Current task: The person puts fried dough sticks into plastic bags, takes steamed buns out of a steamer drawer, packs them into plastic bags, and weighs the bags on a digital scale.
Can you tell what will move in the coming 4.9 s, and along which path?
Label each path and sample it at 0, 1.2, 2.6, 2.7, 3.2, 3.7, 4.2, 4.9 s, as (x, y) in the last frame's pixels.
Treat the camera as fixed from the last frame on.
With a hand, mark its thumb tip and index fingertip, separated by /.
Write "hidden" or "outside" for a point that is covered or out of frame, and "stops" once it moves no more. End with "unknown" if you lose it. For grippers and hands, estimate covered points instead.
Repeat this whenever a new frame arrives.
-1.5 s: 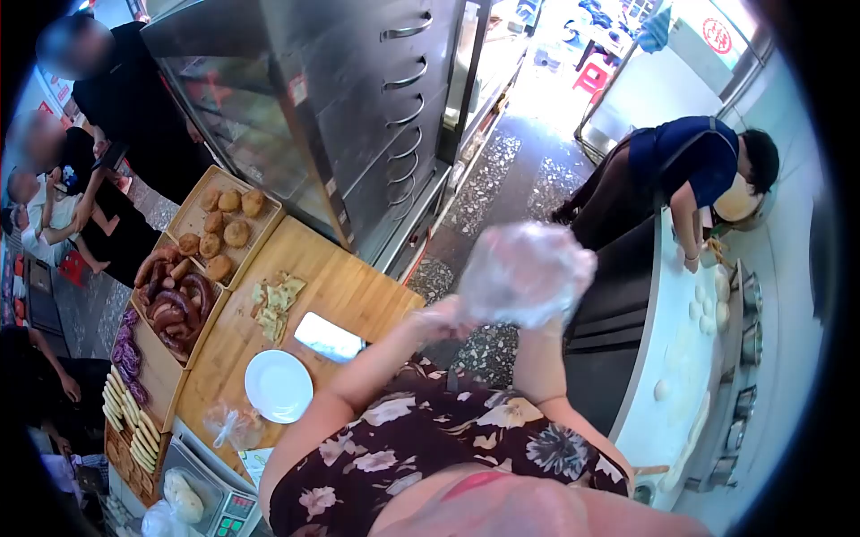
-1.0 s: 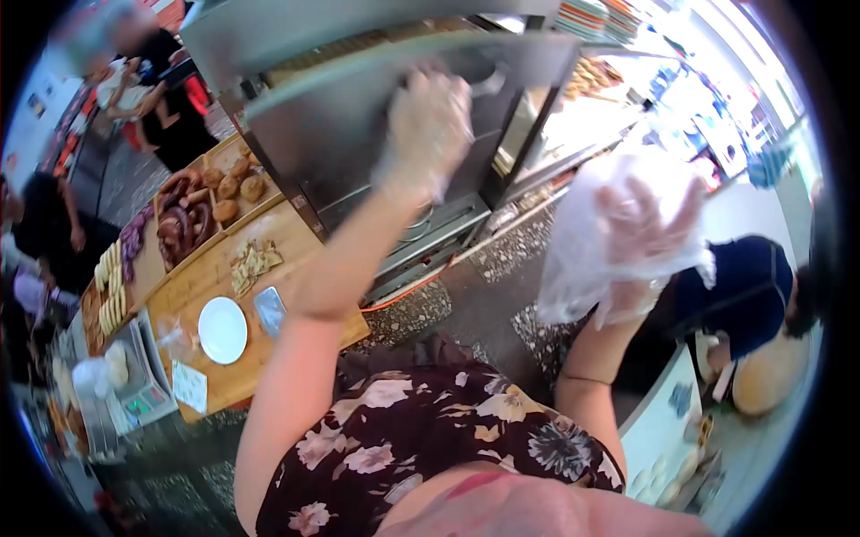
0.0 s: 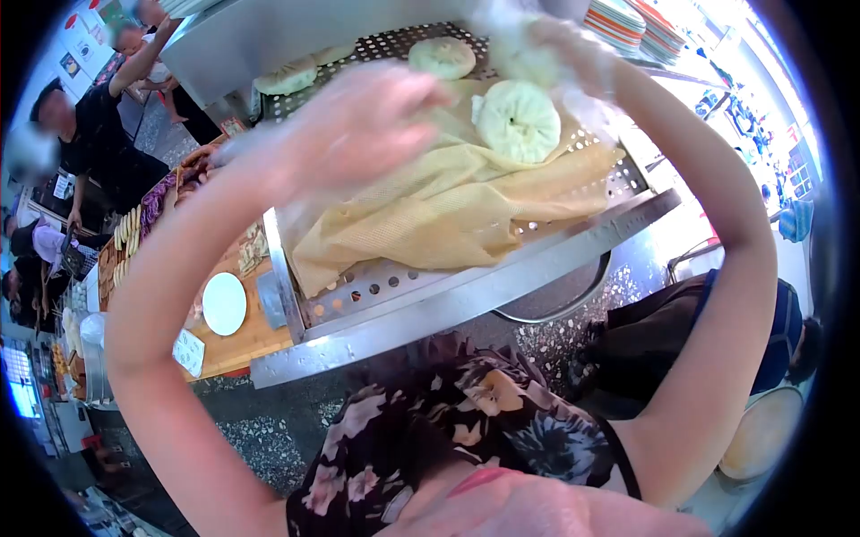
clear plastic bag for steamed buns: (537, 51) (623, 83) (74, 310) (70, 300) (84, 281) (60, 274) (83, 277) (94, 278)
steel steamer drawer: (450, 201) (373, 143) hidden hidden hidden hidden hidden hidden
tied plastic bag of steamed buns: (122, 319) (122, 319) (122, 319) (122, 319) (122, 319) (122, 319) (122, 319) (126, 290)
left hand: (434, 131)/(434, 106) (397, 232)/(451, 209) (68, 351)/(71, 349) (59, 336)/(62, 334) (70, 299)/(74, 292) (59, 282)/(56, 266) (76, 287)/(83, 277) (94, 280)/(94, 274)
right hand: (532, 33)/(515, 32) (670, 77)/(598, 39) (79, 292)/(86, 277) (77, 282)/(83, 268) (95, 259)/(100, 246) (62, 259)/(61, 255) (89, 260)/(88, 259) (108, 288)/(103, 282)

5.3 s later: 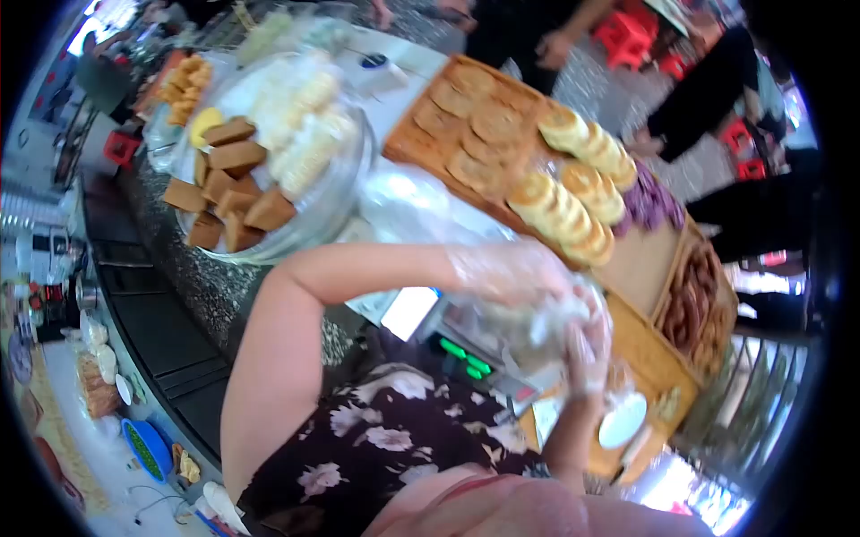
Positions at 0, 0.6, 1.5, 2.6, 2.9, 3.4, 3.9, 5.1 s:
clear plastic bag for steamed buns: (554, 311) outside (314, 30) hidden hidden hidden hidden hidden
tied plastic bag of steamed buns: (517, 329) (409, 44) (340, 41) hidden hidden hidden hidden hidden
bagged drink cup with yellow lid: hidden hidden hidden (76, 357) (76, 357) (72, 346) hidden (139, 60)
left hand: (542, 300)/(548, 300) (301, 185)/(301, 169) (330, 215)/(336, 204) (109, 292)/(106, 286) (87, 275)/(83, 271) (70, 328)/(69, 341) (79, 299)/(76, 306) (144, 70)/(147, 62)
right hand: (569, 317)/(569, 299) outside (324, 17)/(330, 26) (84, 233)/(93, 209) (94, 200)/(99, 194) (78, 241)/(81, 240) (78, 238)/(81, 239) (130, 131)/(134, 132)

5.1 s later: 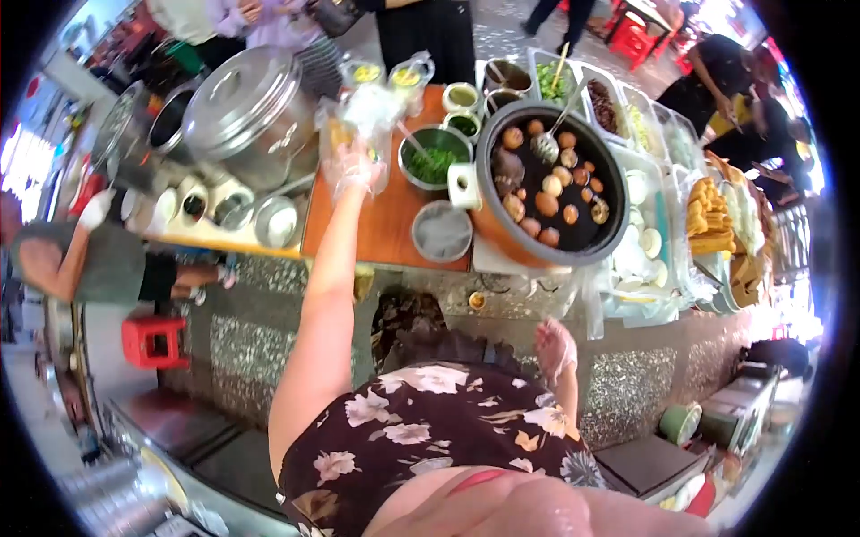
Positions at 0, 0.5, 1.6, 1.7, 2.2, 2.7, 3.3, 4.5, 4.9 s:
small plastic bag of fried pastry: hidden hidden hidden hidden (767, 269) (767, 269) (767, 269) (763, 267) (764, 249)
bagged drink cup with yellow lid: (344, 137) (370, 144) (688, 264) (688, 264) hidden hidden hidden hidden hidden
left hand: (382, 168)/(362, 144) (391, 143)/(371, 120) (731, 265)/(737, 252) (745, 286)/(751, 272) (740, 392)/(736, 388) (783, 307)/(799, 311) (778, 278)/(787, 269) (769, 282)/(770, 270) (768, 276)/(768, 265)
right hand: (551, 321)/(548, 319) (553, 310)/(548, 309) (733, 354)/(724, 340) (735, 357)/(728, 347) (750, 363)/(753, 359) (763, 326)/(764, 320) (760, 335)/(757, 335) (769, 267)/(769, 264) (772, 253)/(773, 249)

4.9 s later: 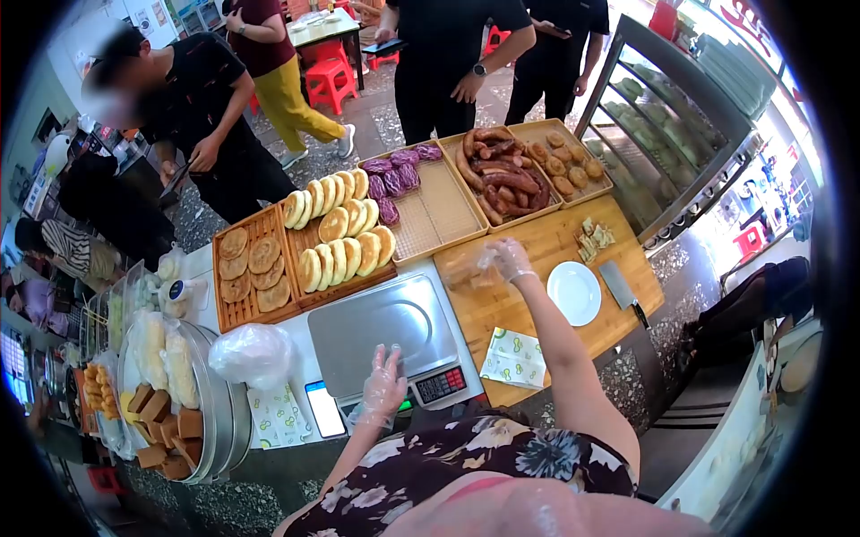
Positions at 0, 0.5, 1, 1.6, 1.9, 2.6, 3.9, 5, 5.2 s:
white paper bag with green print: (513, 358) (510, 358) (502, 363) (391, 422) (392, 410) (410, 414) (288, 414) (283, 409) (283, 407)
left hand: (401, 379)/(394, 350) (462, 370)/(458, 343) (495, 377)/(488, 357) (356, 437)/(354, 434) (322, 433)/(317, 428) (330, 413)/(318, 402) (276, 435)/(278, 433) (274, 422)/(271, 426) (275, 423)/(272, 425)
right hand: (495, 262)/(491, 251) (530, 373)/(536, 331) (520, 345)/(519, 345) (392, 388)/(388, 380) (398, 382)/(401, 377) (431, 394)/(433, 388) (408, 392)/(410, 383) (441, 406)/(442, 400) (430, 412)/(430, 407)

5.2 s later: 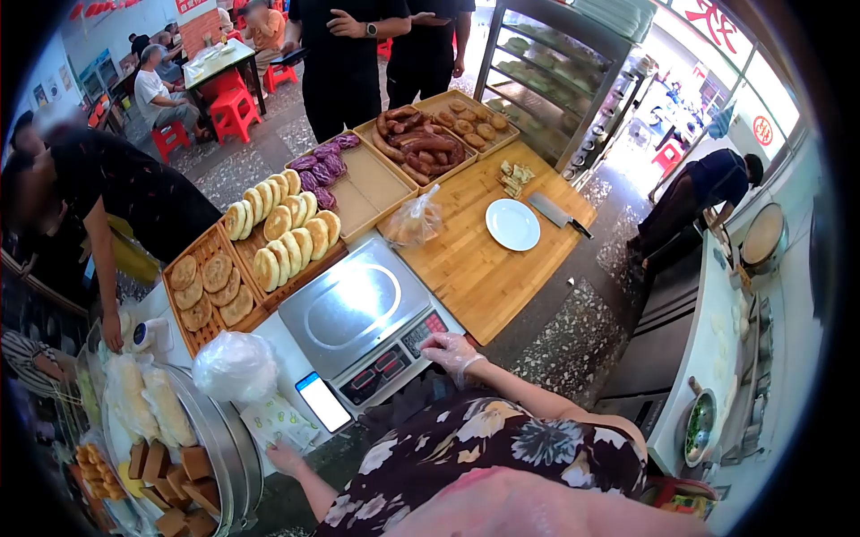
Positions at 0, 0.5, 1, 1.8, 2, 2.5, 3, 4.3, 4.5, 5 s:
left hand: (277, 441)/(275, 446) (277, 441)/(276, 446) (278, 441)/(277, 446) (271, 441)/(263, 445) (277, 433)/(255, 431) (284, 411)/(268, 405) (285, 399)/(270, 396) (288, 392)/(272, 390) (288, 401)/(269, 405) (436, 327)/(418, 314)
right hand: (425, 352)/(423, 349) (419, 366)/(417, 362) (418, 368)/(418, 365) (413, 377)/(412, 372) (417, 375)/(416, 371) (421, 373)/(420, 369) (413, 374)/(411, 369) (481, 337)/(474, 293) (482, 336)/(474, 292) (501, 258)/(494, 267)

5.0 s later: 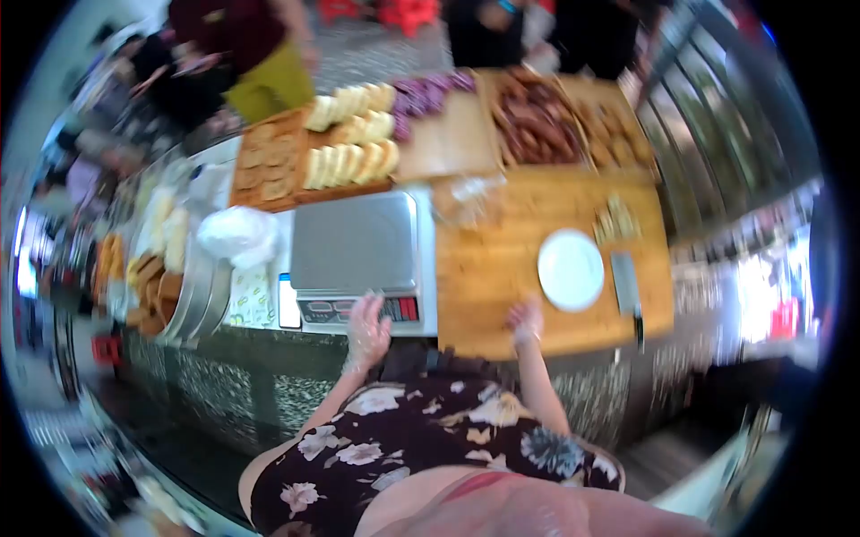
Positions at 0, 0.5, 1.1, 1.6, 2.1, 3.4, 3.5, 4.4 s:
left hand: (385, 320)/(377, 298) (383, 331)/(373, 313) (356, 347)/(348, 332) (273, 308)/(273, 301) (246, 315)/(246, 307) (262, 331)/(263, 318) (260, 329)/(262, 319) (267, 334)/(264, 315)
right hand: (526, 299)/(517, 301) (535, 274)/(530, 275) (489, 267)/(476, 272) (466, 295)/(467, 305) (441, 310)/(443, 320) (442, 309)/(440, 318) (449, 308)/(440, 313) (452, 309)/(442, 315)

